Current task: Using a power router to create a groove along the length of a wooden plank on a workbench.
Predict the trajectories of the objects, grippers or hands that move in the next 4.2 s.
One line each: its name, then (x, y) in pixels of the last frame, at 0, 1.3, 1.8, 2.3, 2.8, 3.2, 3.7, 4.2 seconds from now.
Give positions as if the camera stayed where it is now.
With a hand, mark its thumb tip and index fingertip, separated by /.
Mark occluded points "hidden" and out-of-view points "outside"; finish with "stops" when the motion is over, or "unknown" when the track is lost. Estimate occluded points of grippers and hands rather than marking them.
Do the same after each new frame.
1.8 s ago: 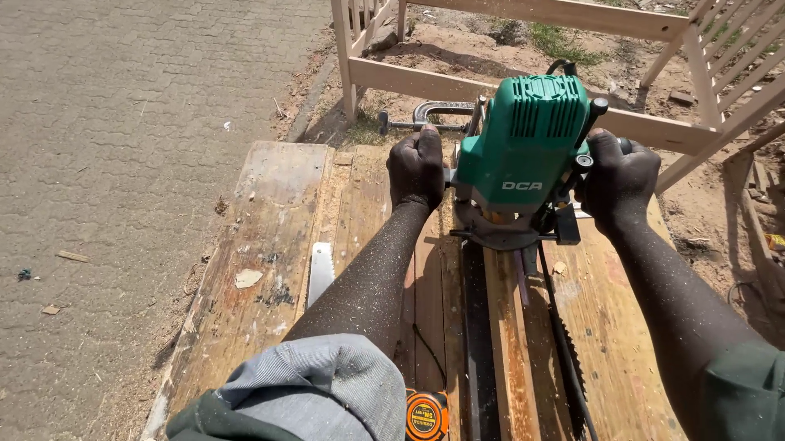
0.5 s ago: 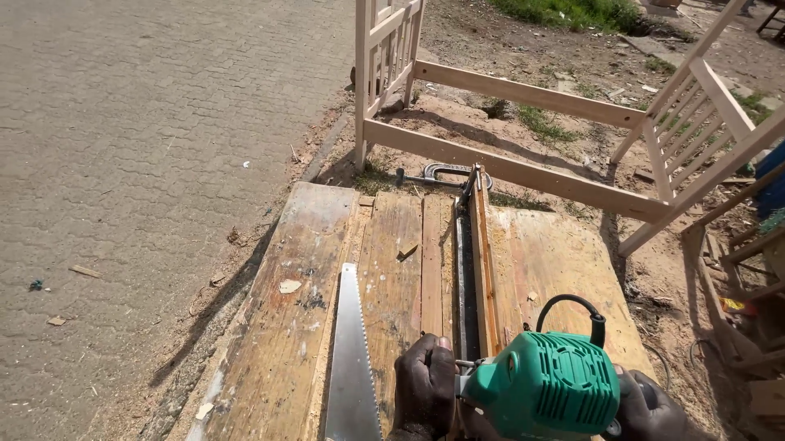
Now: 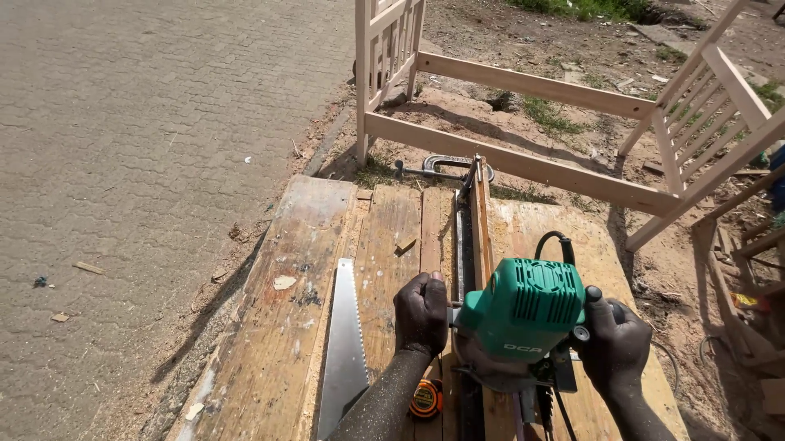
green power router with black cord: (520, 321) (521, 290) (540, 368) (523, 315) (509, 224) (515, 265) (532, 348) (525, 306)
left hand: (434, 273)/(435, 303) (442, 247)/(437, 276) (440, 316)/(437, 349) (437, 271)/(432, 299) (441, 192)/(441, 216) (440, 222)/(444, 245) (442, 296)/(440, 325) (439, 263)/(435, 290)
right hand: (592, 288)/(598, 336) (583, 269)/(593, 303) (626, 347)/(615, 367) (596, 301)/(597, 329) (561, 210)/(560, 232) (576, 247)/(574, 265) (614, 324)/(604, 364) (592, 288)/(589, 320)

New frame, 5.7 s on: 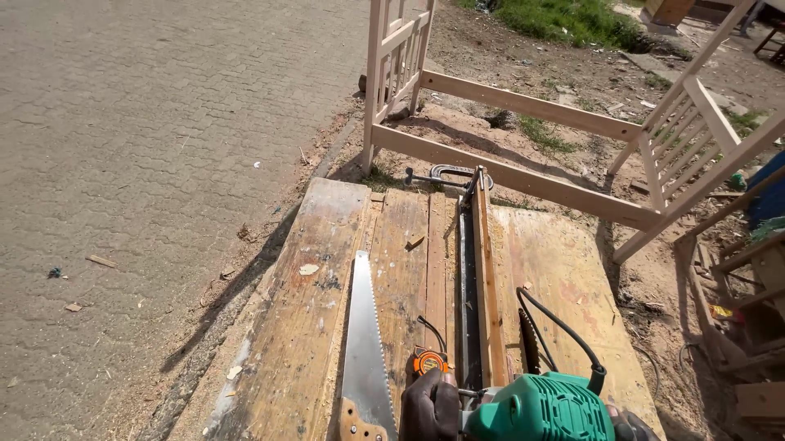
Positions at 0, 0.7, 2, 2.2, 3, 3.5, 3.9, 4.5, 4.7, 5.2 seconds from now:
green power router with black cord: (542, 414) (514, 308) (499, 210) (503, 222) (534, 381) (546, 400) (546, 426) outside outside hidden
left hand: (447, 374)/(442, 397) (442, 272)/(440, 297) (447, 180)/(448, 196) (447, 191)/(449, 207) (448, 340)/(448, 366) (448, 339)/(458, 371) (441, 361)/(453, 394) outside outside outside
right hand: (602, 374)/(590, 393) (573, 293)/(577, 328) (544, 199)/(543, 214) (548, 213)/(547, 227) (599, 368)/(598, 392) (612, 380)/(613, 414) (620, 406)/outside outside outside outside

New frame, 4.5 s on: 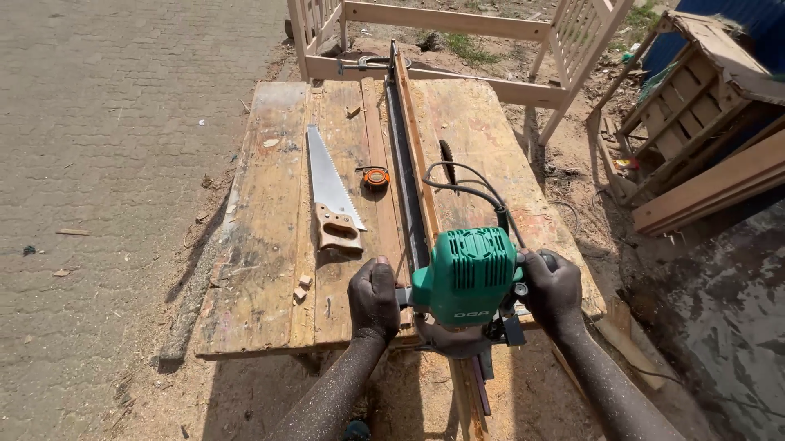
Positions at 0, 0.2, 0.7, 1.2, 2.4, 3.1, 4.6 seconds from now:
green power router with black cord: (467, 288) (489, 386) outside (469, 307) (435, 138) (439, 159) (415, 57)
left hand: (380, 257)/(395, 283) (389, 350)/(404, 376) (400, 413)/(415, 439) (387, 280)/(399, 304) (373, 122)/(382, 144) (375, 138)/(381, 159) (369, 41)/(375, 59)
right hand: (529, 253)/(533, 276) (560, 336)/(568, 374) (580, 395)/(581, 426) (529, 267)/(539, 305) (471, 116)/(473, 136) (484, 135)/(480, 158) (447, 48)/(447, 55)

